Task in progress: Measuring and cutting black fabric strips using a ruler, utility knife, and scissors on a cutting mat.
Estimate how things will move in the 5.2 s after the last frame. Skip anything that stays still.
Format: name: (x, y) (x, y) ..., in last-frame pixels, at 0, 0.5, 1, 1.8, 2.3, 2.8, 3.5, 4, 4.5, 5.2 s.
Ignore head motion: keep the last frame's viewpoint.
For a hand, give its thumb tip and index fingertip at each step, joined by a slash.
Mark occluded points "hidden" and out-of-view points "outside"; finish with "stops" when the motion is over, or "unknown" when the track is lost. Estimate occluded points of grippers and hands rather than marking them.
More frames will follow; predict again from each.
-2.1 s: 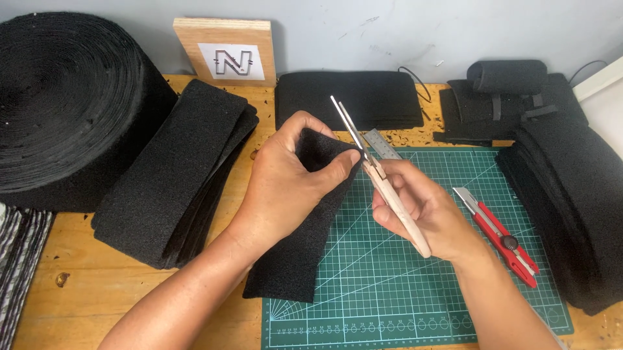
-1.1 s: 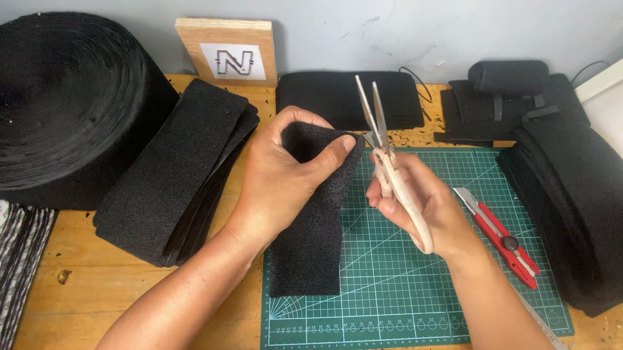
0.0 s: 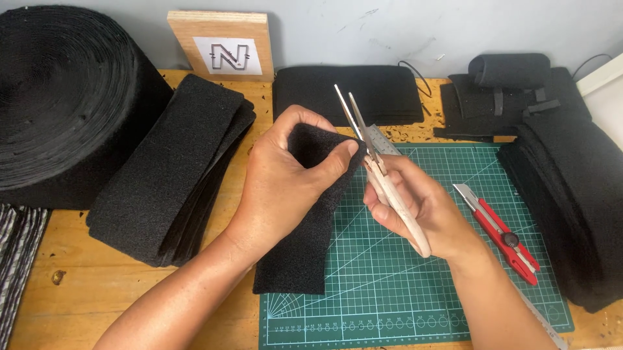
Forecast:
black fabric strip: (315, 216) (315, 216) (313, 217) (324, 202) (333, 215) (338, 233) (331, 219) (312, 217) stops
scissors with beige handles: (378, 169) (378, 169) (378, 169) (395, 143) (423, 134) (444, 139) (432, 126) (415, 133) (398, 139) (391, 142)
left hand: (351, 143)/(331, 141) (351, 143)/(331, 141) (351, 146)/(332, 143) (333, 126)/(327, 123) (348, 138)/(347, 132) (360, 154)/(359, 149) (352, 143)/(358, 139) (347, 152)/(352, 143) stops
right hand: (373, 210)/(364, 168) (375, 207)/(364, 172) (375, 210)/(365, 169) (378, 187)/(381, 146) (388, 175)/(404, 135) (400, 174)/(429, 125) (393, 165)/(417, 131) (382, 174)/(403, 134) (373, 179)/(389, 140) (367, 183)/(378, 149)

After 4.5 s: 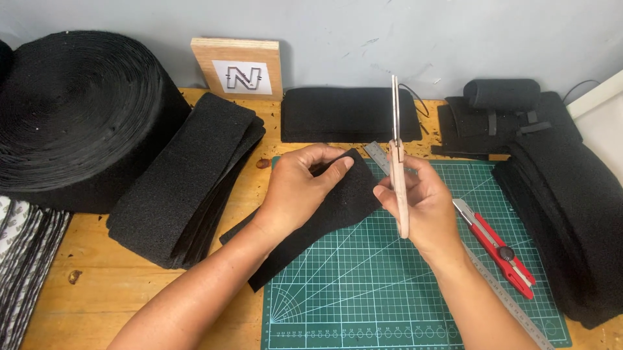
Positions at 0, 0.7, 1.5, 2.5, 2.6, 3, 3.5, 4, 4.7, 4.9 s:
scissors with beige handles: (397, 156) (391, 159) (403, 157) (378, 173) (375, 175) (371, 180) stops
left hand: (348, 161)/(350, 153) (350, 163)/(351, 156) (362, 170)/(358, 155) (345, 146)/(344, 143) (346, 148)/(343, 144) (352, 156)/(349, 156) (351, 157)/(349, 156) stops
right hand: (373, 192)/(389, 156) (368, 196)/(379, 164) (372, 193)/(390, 160) (362, 211)/(363, 171) (359, 213)/(359, 173) (358, 220)/(356, 181) (358, 220)/(357, 183) (359, 225)/(359, 185) (360, 216)/(359, 182) (361, 216)/(360, 182)

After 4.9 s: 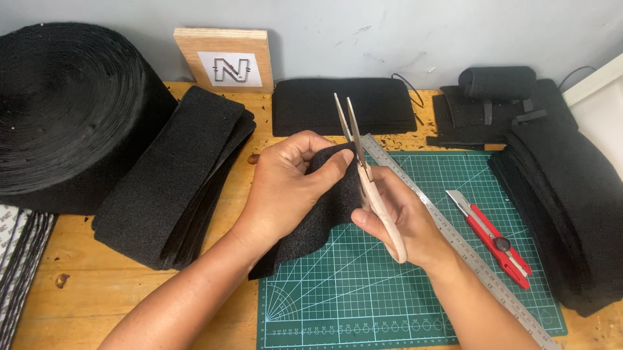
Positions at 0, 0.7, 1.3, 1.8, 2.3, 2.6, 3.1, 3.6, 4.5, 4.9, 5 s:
scissors with beige handles: (366, 175) (368, 175) (367, 174) (368, 175) (369, 177) (371, 180) (380, 180) (376, 187) stops
left hand: (346, 155)/(343, 154) (350, 158)/(346, 158) (348, 158)/(344, 157) (349, 161)/(345, 159) (349, 166)/(345, 162) (348, 168)/(345, 164) (350, 175)/(348, 169) stops
right hand: (355, 211)/(353, 175) (355, 214)/(352, 179) (359, 209)/(354, 176) (359, 212)/(355, 176) (359, 215)/(355, 179) (361, 220)/(355, 183) (370, 221)/(361, 183) (372, 227)/(360, 189) stops

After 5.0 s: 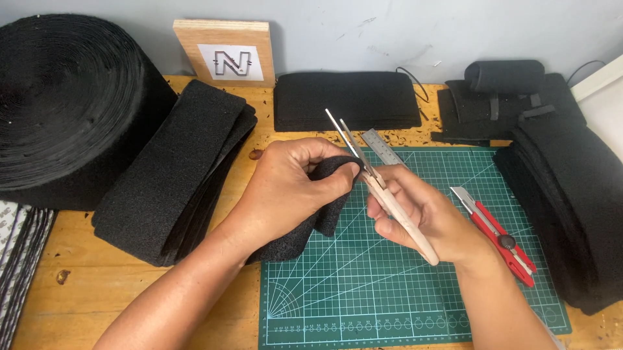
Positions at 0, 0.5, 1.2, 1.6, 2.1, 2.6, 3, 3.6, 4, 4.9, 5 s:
black fabric strip: (305, 226) (305, 226) (314, 213) (319, 212) (329, 201) (331, 190) (338, 185) (340, 196) (335, 204) (317, 223) (318, 224)
scissors with beige handles: (377, 185) (376, 184) (395, 159) (391, 168) (426, 149) (426, 140) (418, 144) (447, 136) (426, 144) (380, 175) (378, 178)
left hand: (353, 171)/(356, 165) (354, 170)/(356, 164) (351, 149)/(353, 142) (357, 147)/(355, 137) (353, 141)/(348, 125) (324, 123)/(320, 103) (315, 117)/(312, 96) (346, 143)/(346, 123) (348, 141)/(350, 131) (350, 148)/(353, 141) (350, 150)/(355, 144)
right hand: (373, 227)/(362, 183) (371, 224)/(360, 184) (383, 199)/(373, 165) (378, 209)/(373, 169) (387, 190)/(406, 151) (387, 177)/(403, 142) (378, 183)/(395, 148) (403, 170)/(425, 144) (385, 183)/(404, 154) (364, 218)/(363, 171) (363, 221)/(362, 173)

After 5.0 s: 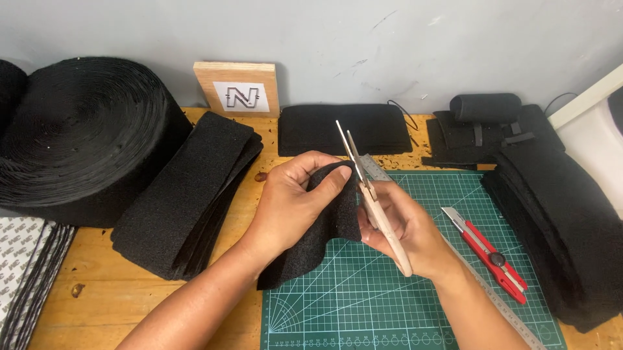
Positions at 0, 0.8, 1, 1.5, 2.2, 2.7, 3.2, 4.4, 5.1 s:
scissors with beige handles: (370, 196) (369, 195) (369, 196) (367, 194) (368, 195) (369, 196) (370, 198) (372, 191) (389, 182)
left hand: (344, 171)/(348, 166) (346, 176)/(349, 174) (347, 176)/(350, 174) (347, 176)/(349, 174) (348, 178)/(349, 178) (349, 180)/(350, 178) (351, 181)/(351, 179) (349, 187)/(352, 181) (343, 169)/(347, 162)
right hand: (358, 235)/(355, 192) (360, 232)/(355, 192) (361, 231)/(356, 193) (360, 227)/(355, 190) (358, 233)/(355, 192) (359, 233)/(356, 194) (360, 236)/(356, 195) (366, 226)/(365, 197) (373, 222)/(370, 182)

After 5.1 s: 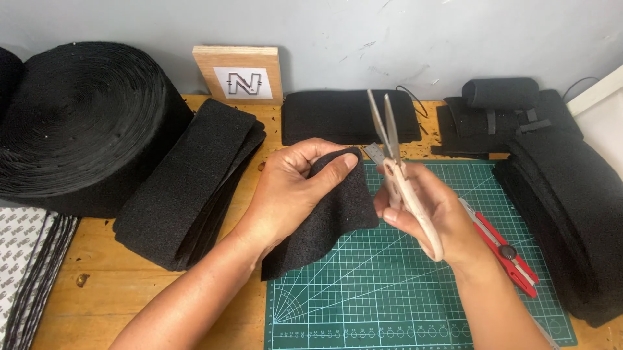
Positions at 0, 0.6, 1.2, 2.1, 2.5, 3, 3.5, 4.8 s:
black fabric strip: (321, 220) (322, 228) (319, 231) (331, 222) (350, 227) (351, 227) (347, 225) (329, 230)
scissors with beige handles: (398, 173) (384, 189) (382, 191) (418, 157) (458, 142) (470, 141) (467, 139) (408, 169)
left hand: (350, 160)/(354, 152) (356, 173)/(361, 167) (358, 176)/(361, 172) (362, 167)/(366, 157) (362, 171)/(364, 147) (352, 165)/(351, 133) (351, 164)/(347, 146) (360, 171)/(364, 159)
right hand: (381, 215)/(378, 174) (375, 231)/(370, 186) (375, 228)/(371, 188) (394, 196)/(391, 161) (407, 175)/(435, 146) (416, 172)/(445, 139) (417, 173)/(444, 138) (375, 205)/(387, 165)

